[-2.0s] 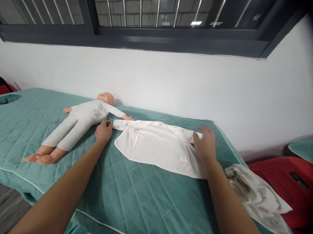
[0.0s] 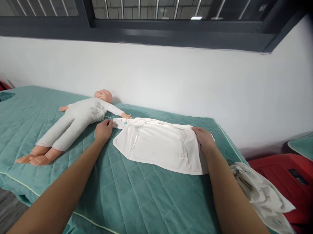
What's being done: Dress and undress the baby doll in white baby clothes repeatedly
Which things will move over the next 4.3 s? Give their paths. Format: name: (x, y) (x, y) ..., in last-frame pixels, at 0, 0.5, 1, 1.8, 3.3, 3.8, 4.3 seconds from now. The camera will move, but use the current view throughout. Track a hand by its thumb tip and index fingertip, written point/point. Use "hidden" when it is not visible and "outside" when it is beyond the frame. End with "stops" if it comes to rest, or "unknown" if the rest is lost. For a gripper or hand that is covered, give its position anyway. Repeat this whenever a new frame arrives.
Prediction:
baby doll with white cloth body: (84, 113) (84, 113) (84, 113) (84, 113) (84, 113) (83, 109) (129, 105)
white long-sleeved baby shirt: (159, 146) (159, 145) (164, 144) (162, 144) (169, 143) stops
left hand: (112, 121)/(112, 124) (112, 121)/(112, 123) (112, 121)/(113, 124) (112, 121)/(112, 123) (77, 106)/(73, 102) (73, 101)/(81, 111) (110, 97)/(119, 104)
right hand: (193, 128)/(192, 130) (162, 137)/(158, 131) unknown

